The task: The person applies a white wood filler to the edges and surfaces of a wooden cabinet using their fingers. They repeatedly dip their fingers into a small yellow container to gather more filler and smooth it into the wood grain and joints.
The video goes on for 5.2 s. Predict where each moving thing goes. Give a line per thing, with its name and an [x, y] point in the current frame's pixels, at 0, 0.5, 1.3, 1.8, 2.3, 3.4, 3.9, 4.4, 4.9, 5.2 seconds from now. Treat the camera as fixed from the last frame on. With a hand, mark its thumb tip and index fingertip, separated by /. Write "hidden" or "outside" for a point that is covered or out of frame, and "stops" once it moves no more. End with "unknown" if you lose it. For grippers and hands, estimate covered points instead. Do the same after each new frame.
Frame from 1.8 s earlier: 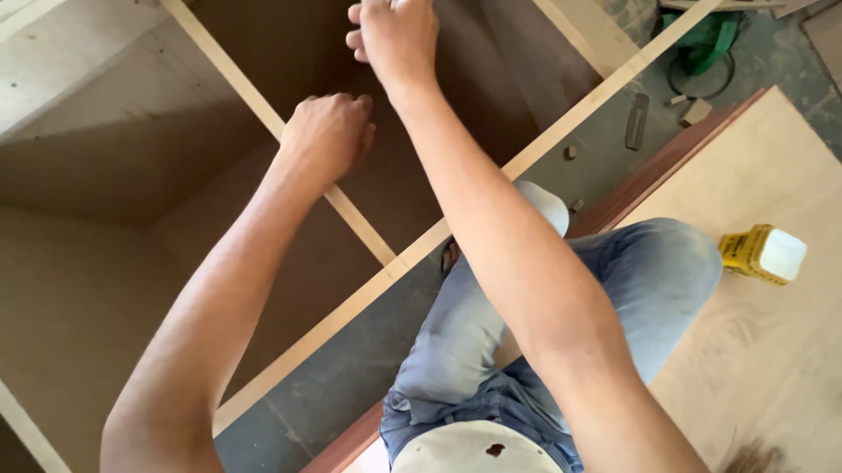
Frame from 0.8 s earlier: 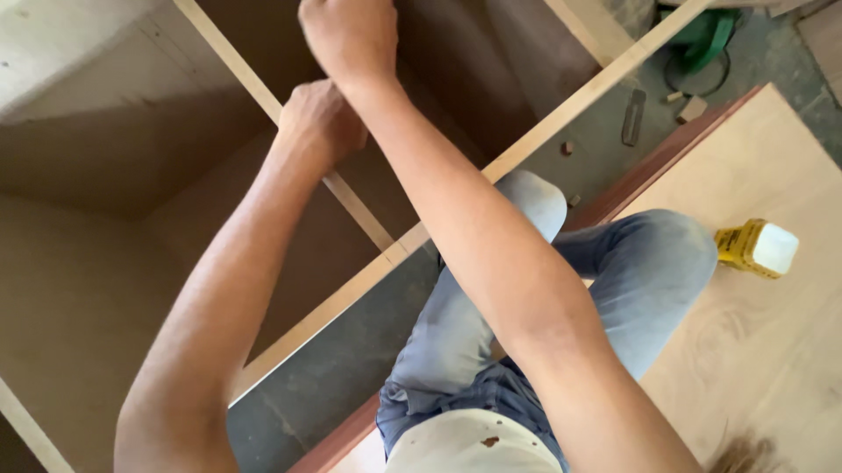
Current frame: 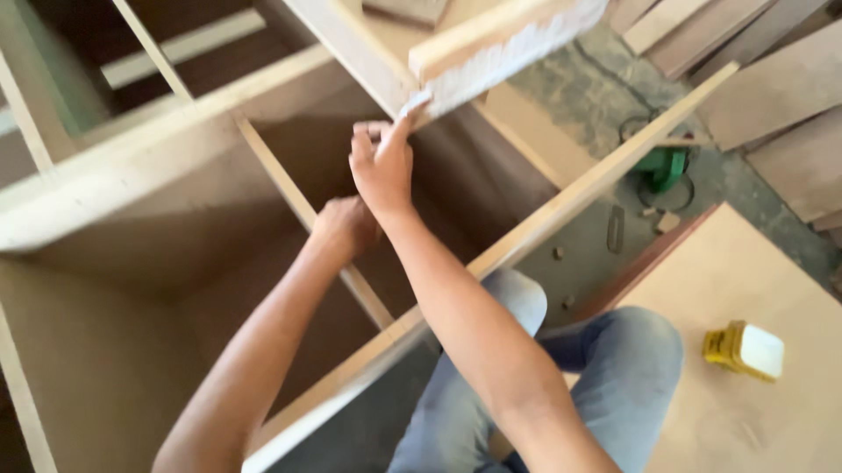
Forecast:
right hand: [362, 134]/[428, 96] [365, 139]/[433, 102] [371, 133]/[436, 108] [375, 135]/[438, 100] [370, 144]/[437, 113] [380, 153]/[442, 124] [364, 141]/[435, 109] [367, 148]/[434, 118] [368, 152]/[434, 129] [361, 158]/[428, 138]

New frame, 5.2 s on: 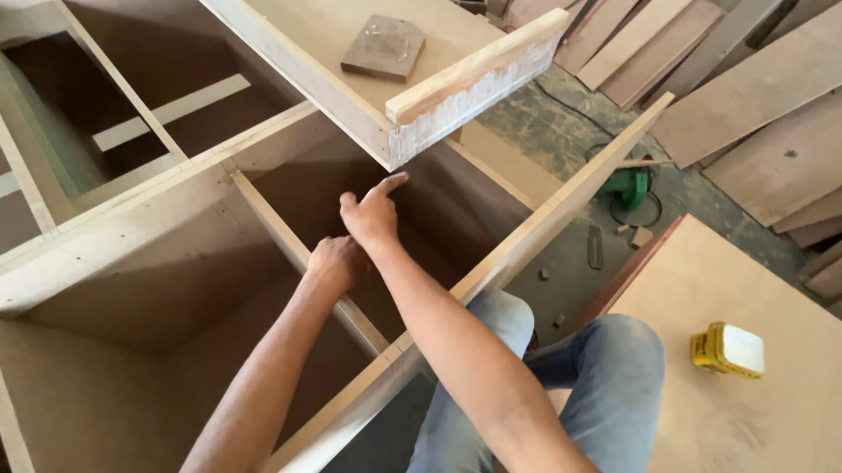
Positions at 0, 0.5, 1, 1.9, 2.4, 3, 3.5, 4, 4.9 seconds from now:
right hand: [348, 196]/[408, 174] [361, 190]/[418, 160] [350, 186]/[410, 159] [340, 182]/[401, 145] [340, 165]/[404, 135] [339, 180]/[397, 132] [362, 166]/[421, 131] [377, 175]/[431, 148] [360, 196]/[418, 175]

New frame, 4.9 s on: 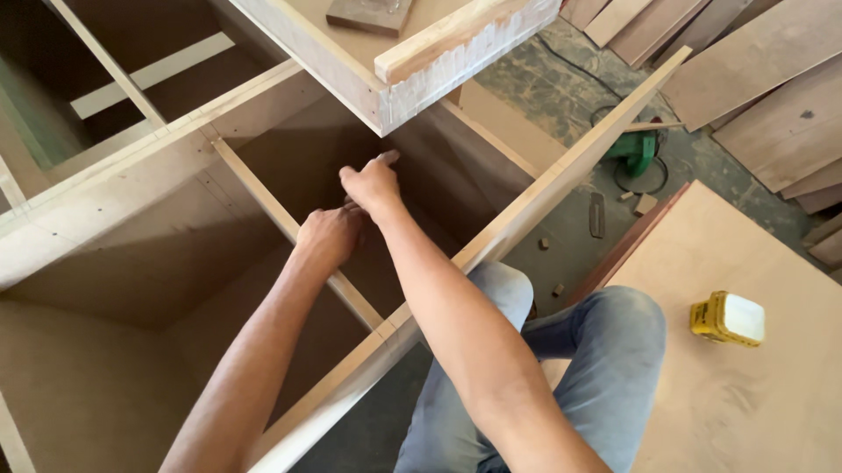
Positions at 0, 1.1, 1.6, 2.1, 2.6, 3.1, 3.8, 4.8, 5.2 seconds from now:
small yellow tub of white filler: [729, 319] [729, 319] [729, 319] [721, 316] [840, 173] outside outside outside outside
left hand: [355, 237]/[351, 239] [522, 181]/[528, 164] [655, 187]/[657, 160] [647, 235]/[650, 225] [751, 261]/[735, 173] outside outside outside outside
right hand: [351, 168]/[413, 144] [593, 184]/[591, 151] [724, 332]/[809, 350] [694, 317]/[778, 309] [800, 199]/outside outside unknown

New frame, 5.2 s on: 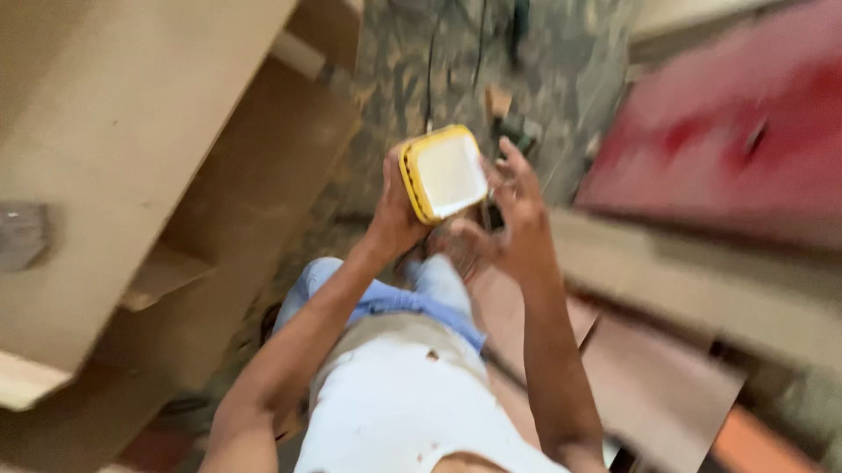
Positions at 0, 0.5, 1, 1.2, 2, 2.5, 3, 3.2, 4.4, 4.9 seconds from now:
small yellow tub of white filler: [443, 173] outside outside outside outside outside outside outside outside outside
left hand: [458, 212]/[428, 152] outside outside outside outside outside outside outside outside outside
right hand: [456, 229]/[487, 164] outside outside outside outside outside outside outside outside outside

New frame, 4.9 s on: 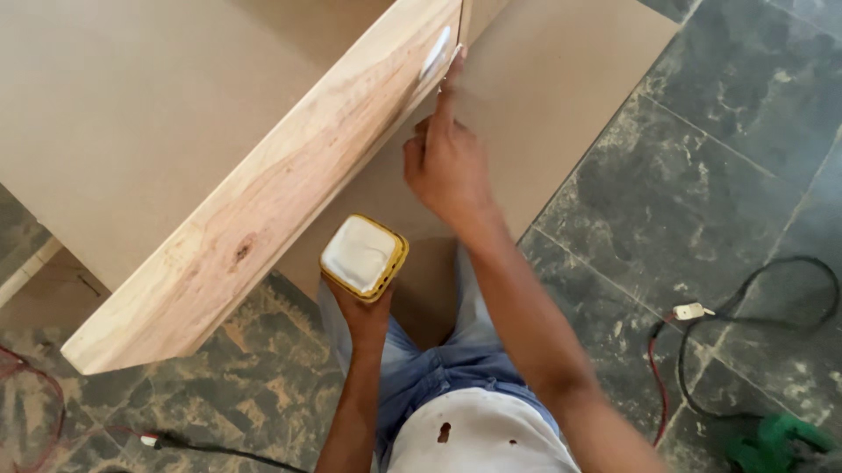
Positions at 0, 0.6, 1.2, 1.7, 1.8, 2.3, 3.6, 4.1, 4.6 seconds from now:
right hand: [419, 136]/[467, 61] [408, 122]/[460, 47] [460, 106]/[489, 43] [500, 67]/[482, 27] [491, 50]/[476, 11] [460, 82]/[475, 44] [438, 129]/[484, 56] [435, 115]/[469, 66] [430, 104]/[456, 63]

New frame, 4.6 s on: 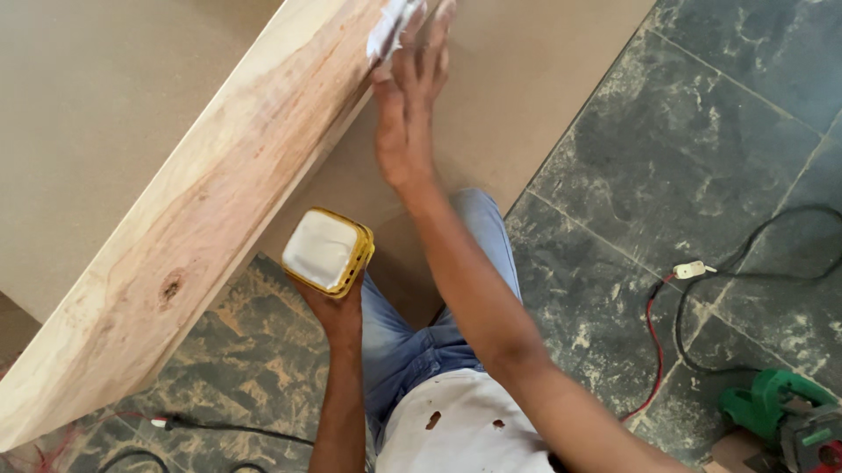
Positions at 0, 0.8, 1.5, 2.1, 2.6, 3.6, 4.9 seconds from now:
small yellow tub of white filler: [328, 252] [330, 248] [333, 247] [331, 253] [343, 243] [340, 244] [349, 241]
left hand: [365, 265]/[293, 251] [367, 266]/[300, 250] [368, 265]/[303, 246] [368, 268]/[298, 251] [377, 260]/[310, 241] [377, 261]/[312, 242] [384, 259]/[318, 240]
right hand: [387, 78]/[416, 23] [402, 59]/[434, 12] [406, 63]/[433, 17] [398, 47]/[432, 0] [393, 57]/outside [385, 49]/outside [379, 21]/outside

